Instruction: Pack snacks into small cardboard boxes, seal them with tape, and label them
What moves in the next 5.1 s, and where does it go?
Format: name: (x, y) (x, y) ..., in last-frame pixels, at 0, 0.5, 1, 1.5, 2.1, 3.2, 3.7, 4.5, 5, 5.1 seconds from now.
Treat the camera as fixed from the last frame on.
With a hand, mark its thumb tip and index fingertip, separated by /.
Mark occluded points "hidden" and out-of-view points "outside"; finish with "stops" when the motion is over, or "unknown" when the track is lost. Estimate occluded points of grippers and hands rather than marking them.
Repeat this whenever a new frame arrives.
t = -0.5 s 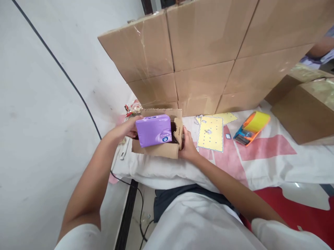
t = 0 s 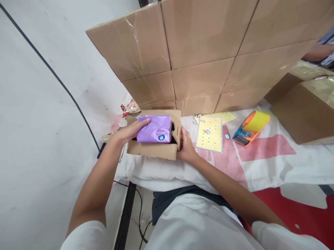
purple packet: (154, 130) (159, 138) (159, 137) (159, 137) hidden hidden hidden hidden hidden hidden
small cardboard box: (155, 144) (154, 141) (157, 140) (158, 144) (158, 137) (155, 127) stops
orange tape dispenser with yellow roll: (251, 128) (251, 128) (251, 128) (251, 128) (251, 128) (242, 127) (223, 120) (224, 124) stops
left hand: (150, 120)/(150, 122) (159, 131)/(151, 138) (147, 126)/(144, 128) (147, 160)/(143, 140) (161, 144)/(159, 137) (194, 146)/(192, 147) (221, 122)/(218, 126) (221, 125)/(224, 131) (224, 125)/(227, 132) (225, 127)/(227, 135)
right hand: (171, 152)/(182, 126) (170, 154)/(180, 127) (171, 154)/(183, 126) (179, 144)/(176, 136) (180, 143)/(184, 120) (251, 119)/(246, 130) (233, 108)/(230, 120) (234, 110)/(234, 125) (232, 109)/(223, 122) (232, 109)/(227, 124)

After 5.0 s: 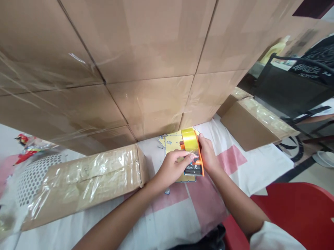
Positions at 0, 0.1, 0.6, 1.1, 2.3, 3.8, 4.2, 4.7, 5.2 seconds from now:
orange tape dispenser with yellow roll: (192, 151) (192, 150) (193, 142) (191, 143) (193, 146) (194, 145) (197, 143) (203, 142) (200, 142)
left hand: (195, 155)/(199, 161) (196, 156)/(199, 164) (198, 154)/(196, 158) (203, 163)/(200, 164) (200, 168)/(202, 165) (202, 175)/(205, 170) (199, 173)/(201, 173) (202, 180)/(201, 182) (199, 168)/(193, 171)
right hand: (199, 132)/(191, 147) (200, 133)/(195, 148) (201, 135)/(201, 148) (203, 138)/(190, 149) (190, 141)/(190, 141) (190, 139)/(190, 139) (192, 137)/(193, 136) (205, 132)/(201, 135) (218, 126)/(199, 130)

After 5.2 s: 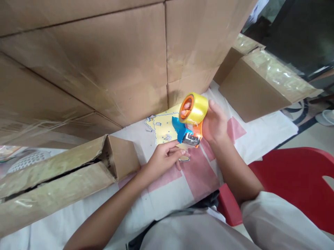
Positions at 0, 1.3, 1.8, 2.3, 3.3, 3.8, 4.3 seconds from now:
orange tape dispenser with yellow roll: (190, 120) (193, 125) hidden hidden (187, 136) (202, 111) (202, 113)
strip of clear tape: hidden (189, 158) (188, 153) (192, 155) (188, 155) (186, 155) (179, 153)
left hand: (189, 150)/(184, 153) (196, 162)/(198, 159) (192, 161)/(194, 159) (194, 163)/(196, 161) (187, 162)/(197, 166) (191, 158)/(193, 151) (188, 173)/(169, 123)

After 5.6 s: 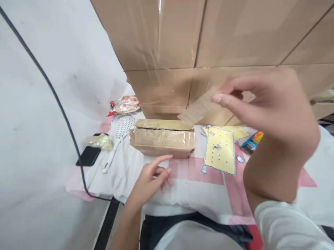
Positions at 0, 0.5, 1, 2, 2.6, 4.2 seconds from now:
strip of clear tape: (199, 108) (193, 136) (184, 134) (188, 131) stops
small white and blue label: (240, 159) (240, 159) (240, 159) (240, 159) (240, 159) (190, 141)
left hand: (171, 168)/(170, 155) (160, 141)/(163, 129) (158, 141)/(161, 130) (189, 152)/(195, 143) (224, 168)/(226, 171) (133, 132)/(131, 124)
right hand: (207, 102)/(215, 113) (181, 128)/(191, 132) (187, 125)/(191, 128) (184, 113)/(192, 111) (224, 138)/(219, 139) (191, 138)/(192, 139)

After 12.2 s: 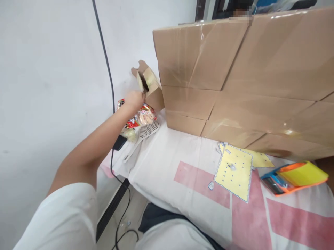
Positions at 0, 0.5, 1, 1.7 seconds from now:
cardboard box with notched flaps: hidden hidden (188, 169) (206, 153)
red and clear bag of rice crackers: hidden hidden (132, 215) (153, 144)

